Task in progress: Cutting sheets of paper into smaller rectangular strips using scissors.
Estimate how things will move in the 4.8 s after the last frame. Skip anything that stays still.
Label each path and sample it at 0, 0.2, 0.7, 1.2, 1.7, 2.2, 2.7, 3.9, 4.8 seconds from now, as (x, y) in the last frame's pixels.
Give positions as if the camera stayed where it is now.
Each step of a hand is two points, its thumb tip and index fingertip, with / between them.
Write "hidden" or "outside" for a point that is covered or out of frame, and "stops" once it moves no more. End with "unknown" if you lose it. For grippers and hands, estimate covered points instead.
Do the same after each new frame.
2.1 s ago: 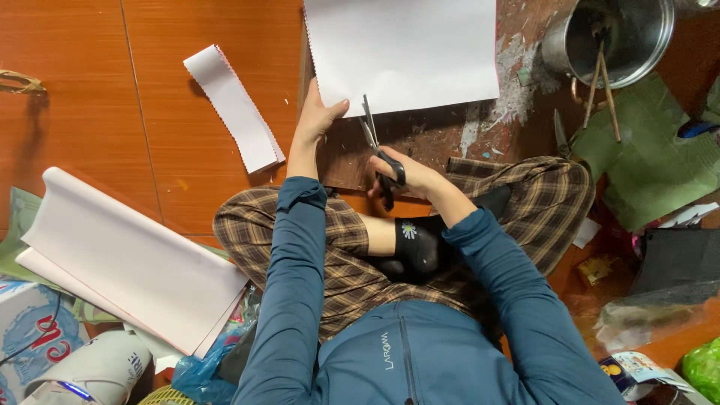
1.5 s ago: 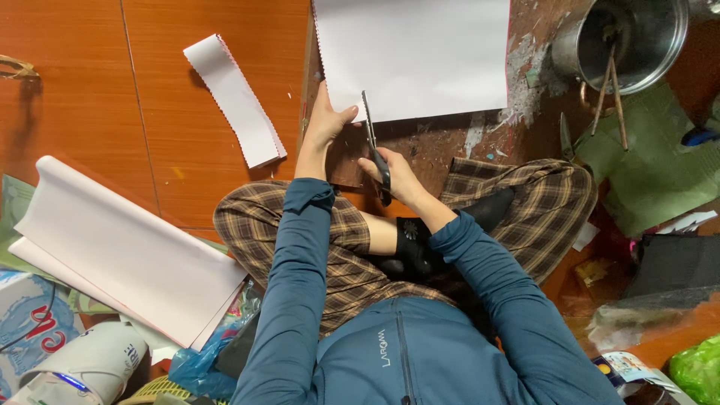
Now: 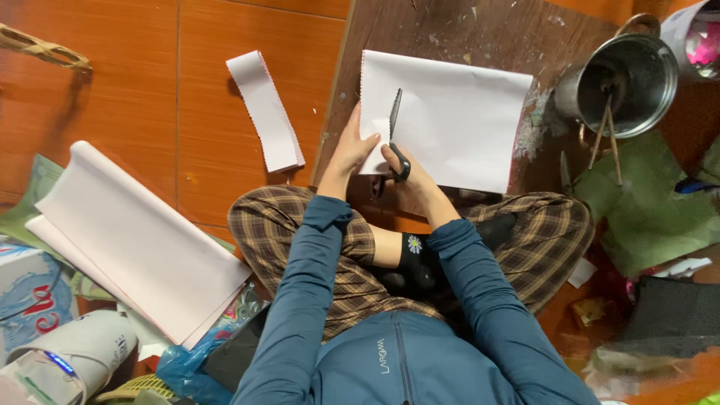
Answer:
black-handled pinking scissors: (391, 146) (392, 146) (397, 131) (398, 113) (410, 100) (401, 102) (439, 124) (439, 124) (444, 119)
folded white paper sheet: (442, 121) (442, 121) (450, 121) (454, 122) (462, 124) (462, 125) (452, 128) (460, 120) (466, 123)
white zigzag-edged paper strip: hidden hidden hidden hidden (390, 114) (382, 124) (244, 82) (252, 104) (252, 104)
left hand: (382, 138)/(363, 100) (381, 140)/(363, 101) (387, 139)/(368, 96) (386, 140)/(369, 99) (393, 143)/(378, 102) (384, 152)/(378, 109) (252, 96)/(224, 60) (418, 146)/(409, 135) (424, 156)/(412, 135)
right hand: (383, 142)/(383, 147) (378, 147)/(383, 158) (380, 133)/(385, 142) (383, 116)/(387, 124) (386, 108)/(410, 83) (383, 112)/(406, 83) (418, 142)/(442, 106) (419, 146)/(442, 143) (423, 143)/(448, 135)

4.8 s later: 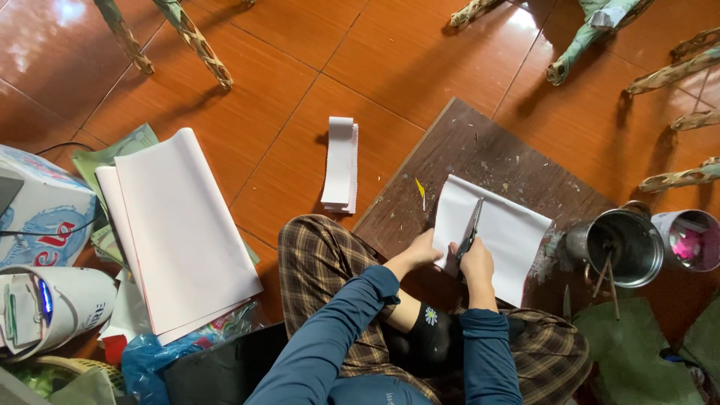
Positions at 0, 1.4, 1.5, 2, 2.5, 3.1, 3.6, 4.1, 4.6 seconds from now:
black-handled pinking scissors: (469, 234) (418, 251) (418, 251) (426, 245) (428, 241) (417, 241) (424, 230) (426, 222) (431, 213)
folded white paper sheet: (489, 237) (454, 201) (451, 201) (456, 212) (455, 218) (445, 231) (443, 233) (446, 231) (450, 235)
left hand: (445, 257)/(438, 239) (413, 227)/(399, 199) (413, 228)/(399, 199) (414, 235)/(402, 206) (416, 235)/(405, 202) (408, 232)/(399, 201) (407, 230)/(400, 200) (411, 229)/(404, 197) (413, 232)/(408, 199)
right hand: (449, 245)/(468, 248) (408, 252)/(418, 240) (404, 253)/(418, 239) (408, 244)/(423, 233) (416, 241)/(428, 230) (412, 234)/(421, 229) (414, 227)/(423, 218) (413, 220)/(423, 211) (418, 212)/(430, 204)

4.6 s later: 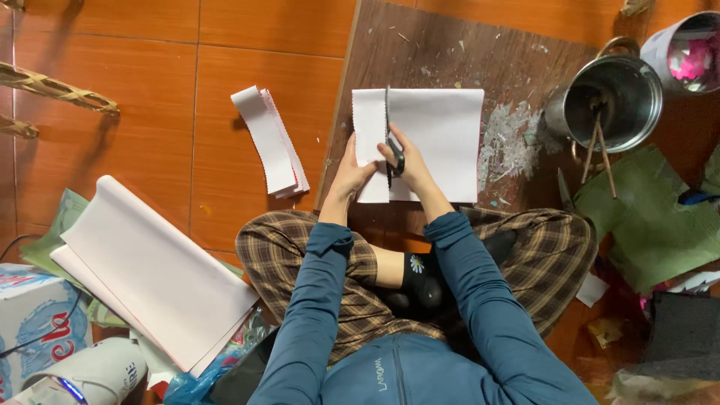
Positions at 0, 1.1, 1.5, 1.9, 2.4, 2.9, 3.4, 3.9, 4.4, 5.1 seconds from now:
black-handled pinking scissors: (390, 137) (437, 154) (437, 152) (440, 154) (410, 184) (396, 181) (396, 185) (398, 182) (398, 176) (402, 164)
folded white paper sheet: (425, 145) (442, 145) (442, 145) (443, 148) (372, 90) (397, 101) (398, 103) (407, 120) (412, 135) (416, 142)
white zigzag-edged paper strip: (370, 143) (271, 148) stops
left hand: (382, 165)/(362, 128) (266, 159)/(247, 139) (402, 177)/(389, 169) (419, 184)/(390, 170) (366, 145)/(331, 117) (384, 153)/(352, 117) (385, 157)/(356, 123) (390, 152)/(360, 127) (392, 162)/(370, 129) (397, 171)/(378, 133)
right hand: (374, 146)/(388, 123) (420, 173)/(443, 157) (424, 172)/(443, 159) (429, 174)/(446, 166) (400, 207)/(407, 168) (387, 197)/(393, 163) (380, 197)/(392, 169) (384, 193)/(396, 167) (382, 180)/(397, 158) (387, 171)/(402, 147)

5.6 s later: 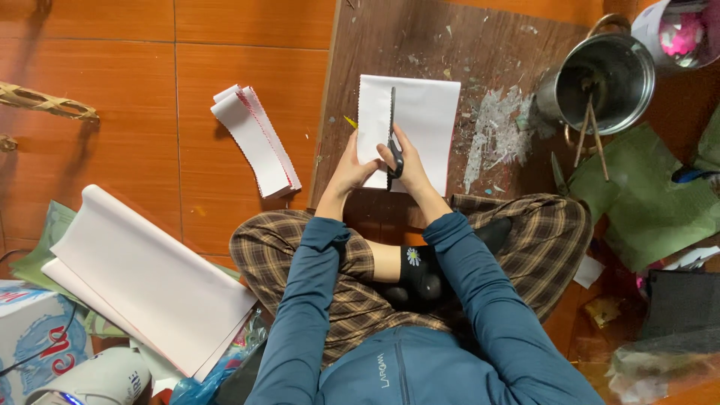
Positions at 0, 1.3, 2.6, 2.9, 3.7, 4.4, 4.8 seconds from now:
black-handled pinking scissors: (393, 139) (441, 139) (408, 148) (407, 148) (397, 201) (400, 185) (399, 186)
folded white paper sheet: (407, 134) (428, 150) (372, 90) (373, 91) (339, 89) (383, 101) (384, 97)
white zigzag-edged paper strip: (375, 129) (250, 159) (246, 144) stops
left hand: (384, 165)/(366, 125) (260, 151)/(265, 145) (371, 138)/(356, 122) (382, 145)/(366, 130) (354, 141)/(337, 130) (387, 155)/(369, 138) (394, 149)/(375, 131)
right hand: (374, 146)/(391, 122) (421, 140)/(447, 117) (395, 165)/(407, 136) (394, 168)/(409, 137) (388, 229)/(394, 183) (384, 197)/(396, 166) (378, 196)/(391, 163)

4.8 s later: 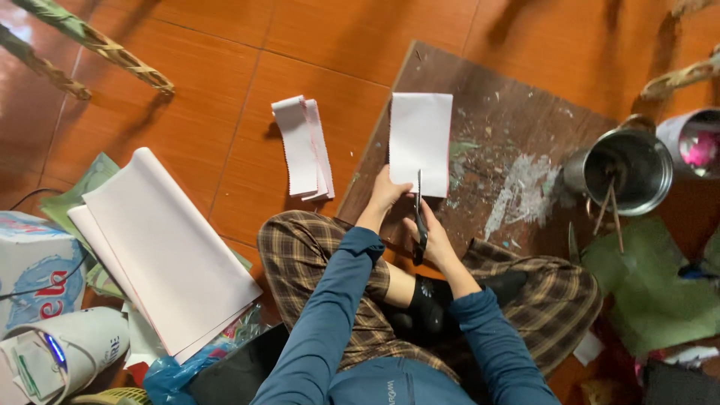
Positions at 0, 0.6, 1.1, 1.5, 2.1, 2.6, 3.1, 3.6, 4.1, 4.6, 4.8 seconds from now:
black-handled pinking scissors: (420, 216) (412, 214) (418, 208) (420, 209) (431, 199) (437, 190) (446, 182) (448, 180) (456, 179) (556, 201) (547, 207)
folded white paper sheet: (420, 144) (419, 153) (422, 164) (422, 166) (431, 170) (437, 172) (440, 180) (451, 189) (455, 196) stops
white zigzag-edged paper strip: hidden hidden hidden hidden hidden hidden hidden (414, 180) (387, 151) (286, 138) (285, 140)
left hand: (418, 188)/(405, 170) (410, 191)/(399, 175) (412, 197)/(401, 175) (410, 200)/(392, 168) (416, 206)/(402, 170) (416, 209)/(405, 171) (410, 212)/(400, 177) (413, 217)/(402, 179) (392, 190)/(373, 153) (294, 171)/(260, 145) (342, 167)/(336, 152)
right hand: (400, 219)/(415, 196) (400, 218)/(410, 196) (400, 212)/(416, 193) (402, 216)/(416, 199) (410, 201)/(423, 186) (410, 192)/(428, 176) (420, 181)/(437, 168) (422, 176)/(441, 164) (429, 185)/(452, 164) (539, 224)/(562, 194) (527, 222)/(559, 191)

